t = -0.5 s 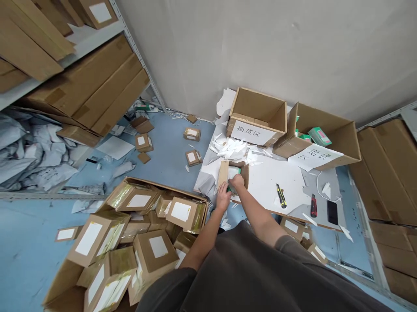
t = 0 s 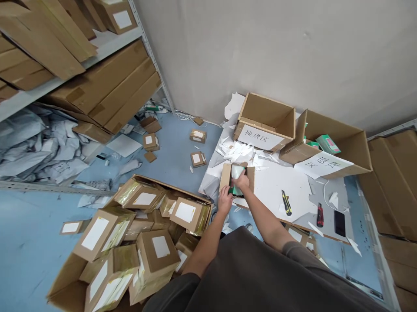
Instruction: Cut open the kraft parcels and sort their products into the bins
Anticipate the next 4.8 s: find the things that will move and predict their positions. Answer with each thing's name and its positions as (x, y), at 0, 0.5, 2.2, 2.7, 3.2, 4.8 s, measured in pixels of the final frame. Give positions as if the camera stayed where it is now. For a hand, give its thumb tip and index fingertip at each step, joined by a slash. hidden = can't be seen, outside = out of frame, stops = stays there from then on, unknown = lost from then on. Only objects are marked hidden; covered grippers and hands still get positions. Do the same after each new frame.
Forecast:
small open kraft parcel: (237, 180) (235, 178) (229, 176) stops
green and white product box: (237, 179) hidden (264, 183) (266, 176) (271, 173) (279, 190)
left hand: (231, 199)/(234, 198) (230, 194)/(233, 194) (266, 189)/(263, 178) (262, 184)/(260, 170) (272, 181)/(267, 170) (273, 197)/(274, 195)

